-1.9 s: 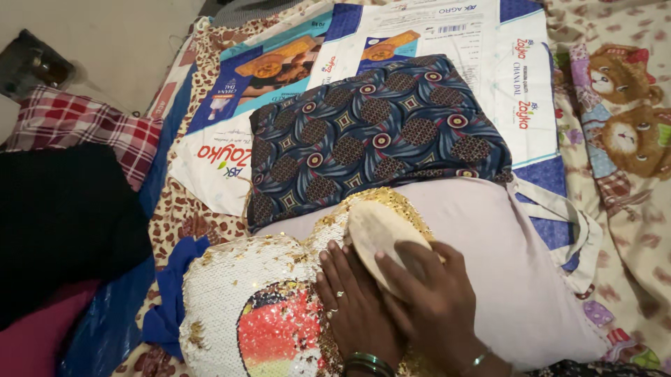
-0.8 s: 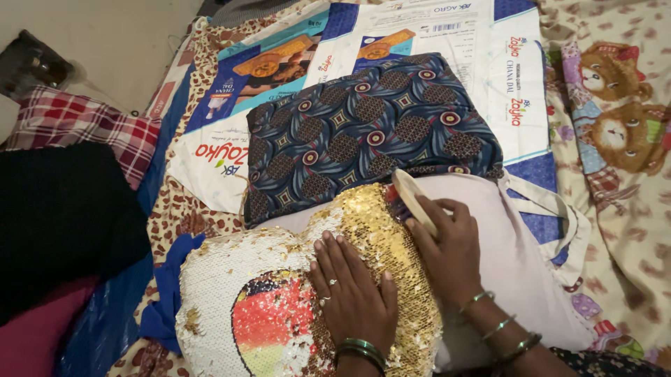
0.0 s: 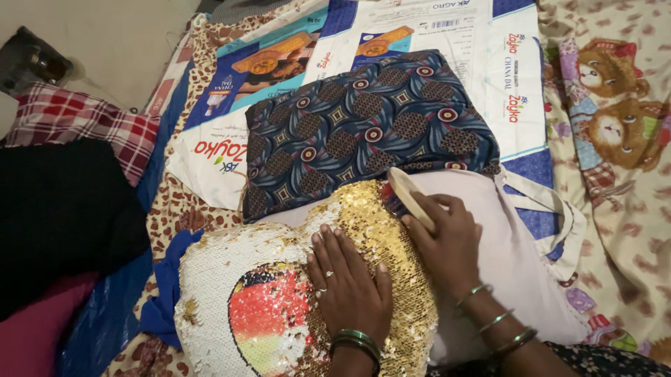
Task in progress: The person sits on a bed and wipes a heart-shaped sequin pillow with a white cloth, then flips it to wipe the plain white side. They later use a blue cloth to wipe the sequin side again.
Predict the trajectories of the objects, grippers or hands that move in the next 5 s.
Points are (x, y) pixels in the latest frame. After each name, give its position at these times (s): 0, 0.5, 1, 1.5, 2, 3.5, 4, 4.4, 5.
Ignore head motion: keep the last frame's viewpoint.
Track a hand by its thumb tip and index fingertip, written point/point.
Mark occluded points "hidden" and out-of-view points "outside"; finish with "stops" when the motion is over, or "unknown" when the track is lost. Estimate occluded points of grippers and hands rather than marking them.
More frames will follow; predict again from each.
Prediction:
oval cream scrub brush: (410, 201) (400, 212) (449, 191) (330, 282) (347, 264) (303, 207) (340, 228) (258, 198) (324, 212)
heart-shaped gold and white sequin pillow: (306, 292) (306, 292) (306, 292) (306, 292) (306, 292) (319, 298) (313, 299) (334, 292) (331, 292)
left hand: (380, 265)/(335, 233) (379, 264)/(334, 232) (357, 244)/(316, 216) (366, 275)/(280, 242) (398, 284)/(326, 230) (318, 215)/(307, 192) (353, 263)/(355, 225) (292, 213)/(277, 186) (343, 241)/(341, 208)
right hand: (406, 221)/(414, 196) (409, 235)/(415, 208) (456, 225)/(466, 197) (359, 353)/(371, 287) (395, 309)/(426, 263) (393, 302)/(428, 250) (399, 288)/(427, 237) (407, 263)/(436, 211) (397, 297)/(426, 244)

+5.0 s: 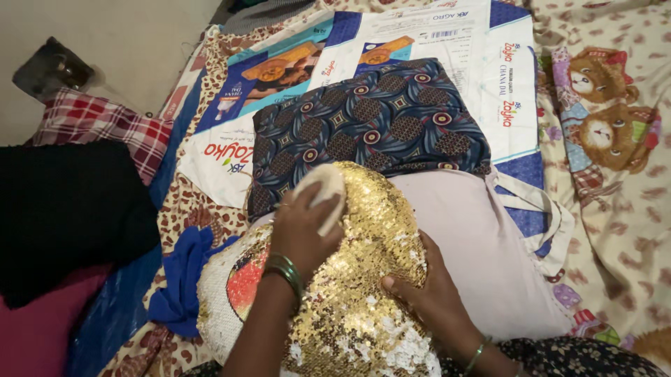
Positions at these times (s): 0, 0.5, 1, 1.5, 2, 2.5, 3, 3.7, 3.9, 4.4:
oval cream scrub brush: (319, 200) (310, 204) (313, 203) (386, 250) (341, 202) (371, 233) (320, 184) (400, 247) (371, 222) (389, 253)
heart-shaped gold and white sequin pillow: (327, 278) (329, 277) (328, 280) (327, 276) (322, 273) (318, 268) (302, 257) stops
left hand: (336, 227)/(335, 197) (326, 239)/(322, 202) (332, 231)/(331, 203) (392, 292)/(403, 253) (355, 231)/(357, 203) (380, 271)/(383, 231) (342, 206)/(339, 180) (416, 295)/(426, 255) (384, 261)/(393, 231) (403, 298)/(410, 256)
right hand: (383, 278)/(414, 231) (388, 273)/(413, 229) (391, 275)/(411, 230) (403, 261)/(423, 222) (397, 272)/(414, 234) (416, 253)/(413, 229) (399, 263)/(394, 261) (409, 277)/(400, 249) (401, 271)/(404, 265) (409, 265)/(400, 250)

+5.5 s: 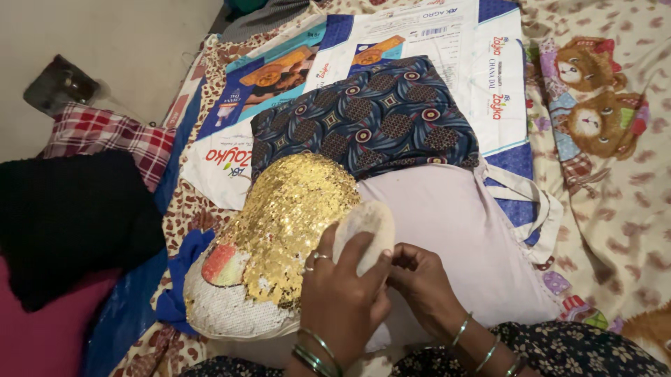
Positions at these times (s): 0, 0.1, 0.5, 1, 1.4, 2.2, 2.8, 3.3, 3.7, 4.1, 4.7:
oval cream scrub brush: (364, 247) (352, 239) (350, 247) (273, 221) (366, 246) (348, 248) (266, 204) (352, 253) (295, 237) (257, 237) (314, 251)
heart-shaped gold and white sequin pillow: (287, 250) (284, 251) (286, 252) (289, 249) (289, 251) (289, 256) (322, 236) (322, 223) (322, 223) (322, 219) (331, 219)
left hand: (376, 291)/(384, 255) (370, 283)/(374, 249) (364, 293)/(366, 248) (302, 252)/(296, 220) (379, 292)/(384, 247) (369, 280)/(364, 241) (296, 221)/(281, 193) (377, 292)/(375, 248) (323, 265)/(313, 235) (291, 262)/(275, 231) (333, 290)/(333, 260)
right hand: (381, 263)/(376, 259) (379, 267)/(377, 263) (378, 264)/(379, 264) (381, 273)/(383, 272) (379, 266)/(370, 262) (386, 251)/(383, 265) (419, 230)/(408, 233) (390, 258)/(381, 252) (389, 261)/(387, 253) (393, 269)/(393, 263) (387, 271)/(375, 277)

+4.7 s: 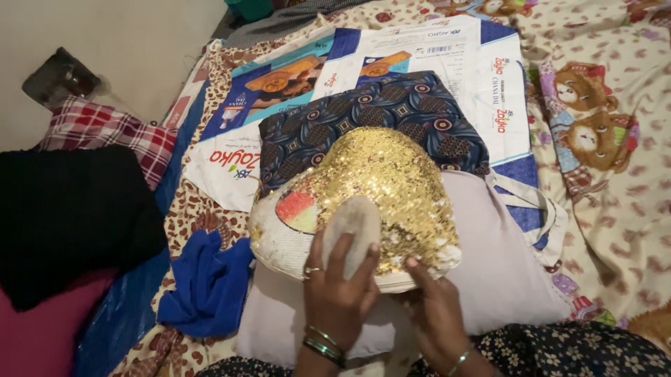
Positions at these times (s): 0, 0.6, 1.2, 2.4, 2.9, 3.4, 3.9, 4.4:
oval cream scrub brush: (351, 241) (393, 248) (352, 248) (305, 230) (422, 230) (302, 221) (380, 243) (323, 237)
heart-shaped gold and white sequin pillow: (359, 215) (370, 213) (371, 211) (368, 215) (367, 214) (370, 215) (368, 213) (379, 210)
left hand: (368, 279)/(372, 248) (411, 297)/(416, 260) (381, 284)/(371, 248) (335, 253)/(323, 223) (438, 280)/(445, 240) (337, 247)/(323, 213) (393, 285)/(401, 250) (354, 270)/(343, 231)
right hand: (414, 263)/(400, 270) (420, 267)/(398, 265) (415, 266)/(403, 278) (408, 269)/(397, 290) (419, 283)/(406, 284) (409, 268)/(398, 290) (409, 274)/(399, 287) (424, 262)/(415, 280)

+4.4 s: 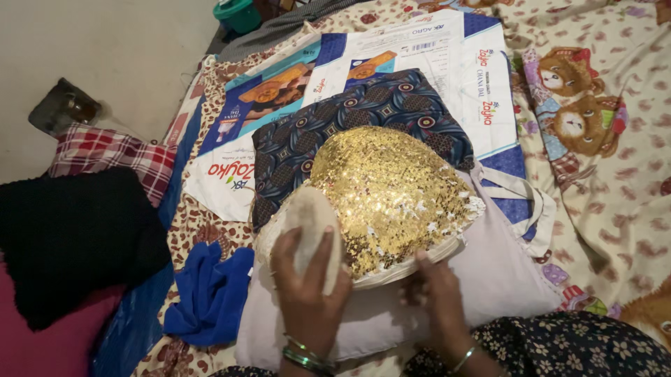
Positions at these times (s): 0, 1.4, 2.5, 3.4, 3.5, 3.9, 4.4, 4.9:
oval cream scrub brush: (312, 239) (345, 249) (321, 255) (342, 265) (323, 264) (367, 258) (343, 272) (355, 264)
heart-shaped gold and white sequin pillow: (372, 209) (381, 211) (384, 212) (385, 209) stops
left hand: (345, 270)/(331, 232) (364, 287)/(368, 253) (344, 286)/(344, 256) (360, 304)/(362, 273) (346, 300)/(343, 270) (391, 300)/(387, 266) (361, 305)/(362, 276) (378, 306)/(374, 278)
right hand: (419, 258)/(412, 277) (399, 273)/(397, 291) (405, 272)/(403, 294) (414, 264)/(414, 281) (414, 264)/(414, 278) (417, 260)/(412, 279) (402, 269)/(394, 285) (408, 269)/(397, 289)

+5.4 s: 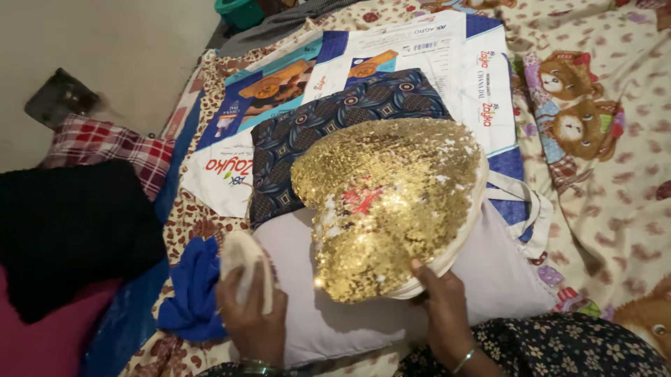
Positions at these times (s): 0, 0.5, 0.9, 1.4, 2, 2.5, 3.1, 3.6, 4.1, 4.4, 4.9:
oval cream scrub brush: (247, 272) (371, 248) (364, 250) (279, 248) (348, 231) (263, 228) (295, 218) (365, 225) (299, 204) (243, 237) (404, 218)
left hand: (280, 288)/(265, 261) (393, 287)/(397, 251) (387, 286)/(386, 250) (298, 268)/(290, 242) (369, 261)/(368, 232) (281, 235)/(267, 219) (317, 233)/(307, 214) (381, 258)/(376, 228) (316, 219)/(310, 203) (275, 243)/(259, 228) (415, 256)/(420, 239)
right hand: (415, 264)/(403, 266) (384, 281)/(388, 255) (422, 260)/(427, 257) (418, 261)/(417, 258) (416, 266)/(416, 264) (414, 264)/(415, 259) (411, 266)/(412, 268) (413, 265)/(415, 273) (412, 265)/(415, 268) (417, 265)/(421, 265) (440, 270)/(438, 277)

